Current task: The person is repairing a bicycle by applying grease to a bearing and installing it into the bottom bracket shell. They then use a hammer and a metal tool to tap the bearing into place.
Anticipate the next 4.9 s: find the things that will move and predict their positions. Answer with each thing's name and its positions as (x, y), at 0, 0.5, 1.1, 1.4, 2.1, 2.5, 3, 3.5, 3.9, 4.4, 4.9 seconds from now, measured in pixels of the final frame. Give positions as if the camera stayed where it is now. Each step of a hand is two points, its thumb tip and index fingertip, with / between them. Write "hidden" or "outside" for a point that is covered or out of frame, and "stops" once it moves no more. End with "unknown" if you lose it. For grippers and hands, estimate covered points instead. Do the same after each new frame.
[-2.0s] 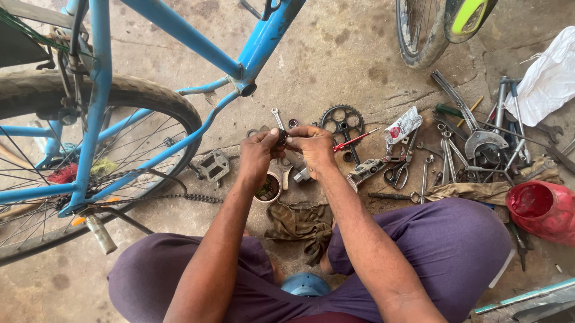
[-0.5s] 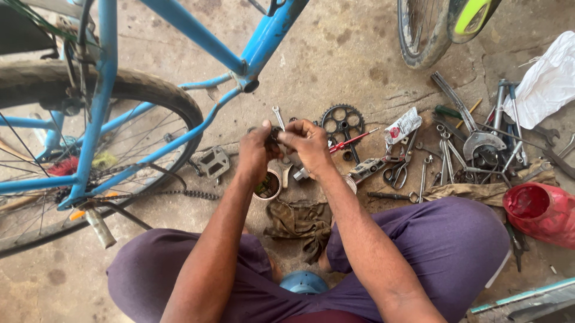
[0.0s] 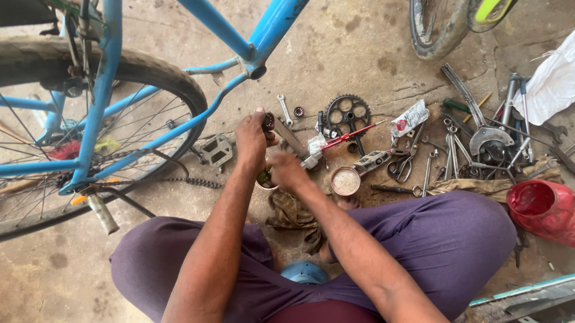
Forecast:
black bearing cup: (268, 122) (269, 122) (268, 122) (270, 120) (264, 117) (268, 122) (268, 126) (266, 126) (264, 113) (264, 97) (280, 103)
round beige grease jar: (266, 179) (266, 179) (266, 179) (266, 179) hidden hidden (272, 161) (373, 103) (386, 95) stops
round beige jar lid: (345, 181) (345, 181) (345, 181) (342, 177) (264, 167) (269, 174) (275, 157) (382, 96) (395, 90) stops
small crumpled white wrapper: (316, 144) (313, 145) (264, 177) hidden hidden hidden hidden hidden hidden hidden hidden
left hand: (260, 110)/(267, 121) (263, 112)/(271, 121) (263, 111)/(269, 123) (263, 107)/(270, 119) (256, 106)/(263, 116) (261, 110)/(268, 121) (259, 114)/(265, 124) (257, 115)/(264, 125) (249, 103)/(259, 106) (247, 93)/(255, 84) (240, 99)/(232, 92)
right hand: (276, 165)/(268, 164) (315, 149)/(319, 143) (275, 178)/(274, 168) (335, 183)/(337, 160) (254, 178)/(268, 146) (241, 187)/(253, 154) (267, 151)/(282, 127) (368, 98)/(399, 76) (287, 110)/(278, 90) (266, 115)/(268, 84) (271, 107)/(284, 90)

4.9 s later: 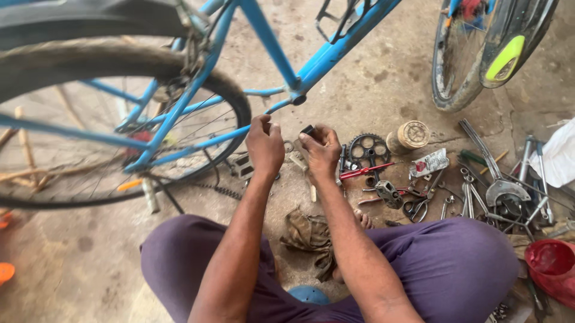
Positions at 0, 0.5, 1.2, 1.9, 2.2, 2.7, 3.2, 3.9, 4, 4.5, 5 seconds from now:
black bearing cup: (308, 133) (302, 111) (302, 110) (301, 113) (304, 111) (300, 113) (303, 112) (305, 108) (305, 108) (314, 122) (308, 111)
left hand: (275, 123)/(269, 117) (274, 126)/(270, 115) (279, 125)/(274, 113) (284, 123)/(280, 111) (284, 122)/(279, 111) (283, 122)/(279, 112) (284, 121)/(279, 111) (293, 122)/(284, 112) (294, 122)/(286, 112) (295, 121)/(288, 111) (287, 124)/(282, 108)
right hand: (300, 135)/(314, 122) (296, 115)/(308, 110) (300, 112)/(308, 113) (308, 108)/(306, 116) (297, 112)/(309, 109) (305, 107)/(307, 112) (296, 114)/(308, 107) (302, 111)/(310, 113) (303, 109)/(304, 111) (316, 117)/(322, 111) (303, 116)/(317, 108)

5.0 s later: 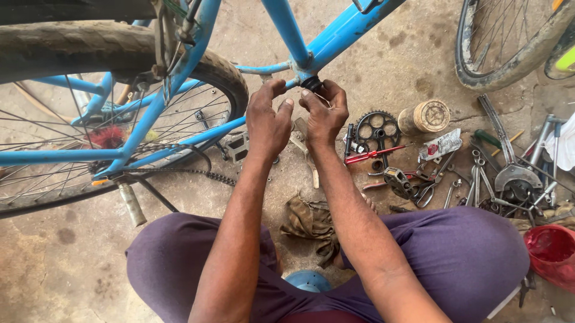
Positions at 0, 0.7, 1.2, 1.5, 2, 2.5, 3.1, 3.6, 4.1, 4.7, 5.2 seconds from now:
black bearing cup: (312, 84) (308, 83) (308, 84) (308, 85) (305, 87) (304, 84) (298, 85) (305, 85) stops
right hand: (306, 91)/(323, 80) (304, 86)/(314, 84) (303, 85)/(313, 87) (301, 86)/(312, 85) (298, 91)/(310, 81) (295, 86)/(310, 81) (307, 79)/(301, 86) (299, 86)/(312, 84) (299, 89)/(312, 81) (303, 86)/(311, 85) (300, 91)/(312, 80)

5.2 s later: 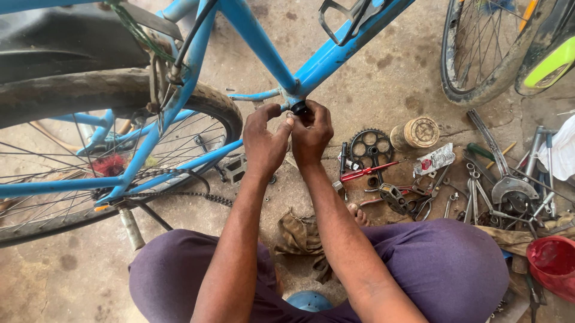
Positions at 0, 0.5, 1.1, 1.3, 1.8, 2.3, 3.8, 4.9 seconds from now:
black bearing cup: (300, 109) (294, 103) (294, 92) (295, 90) (301, 95) (303, 99) (297, 108) (292, 112)
left hand: (289, 121)/(277, 107) (282, 118)/(272, 103) (272, 117)/(262, 103) (273, 120)/(263, 104) (277, 122)/(269, 106) (277, 121)/(268, 107) (285, 116)/(278, 102) (275, 128)/(274, 109)
right hand: (294, 113)/(305, 102) (292, 102)/(302, 96) (288, 89)/(283, 90) (296, 85)/(293, 89) (307, 85)/(303, 92) (295, 98)/(304, 93) (290, 110)/(301, 106) (289, 112)/(298, 111)

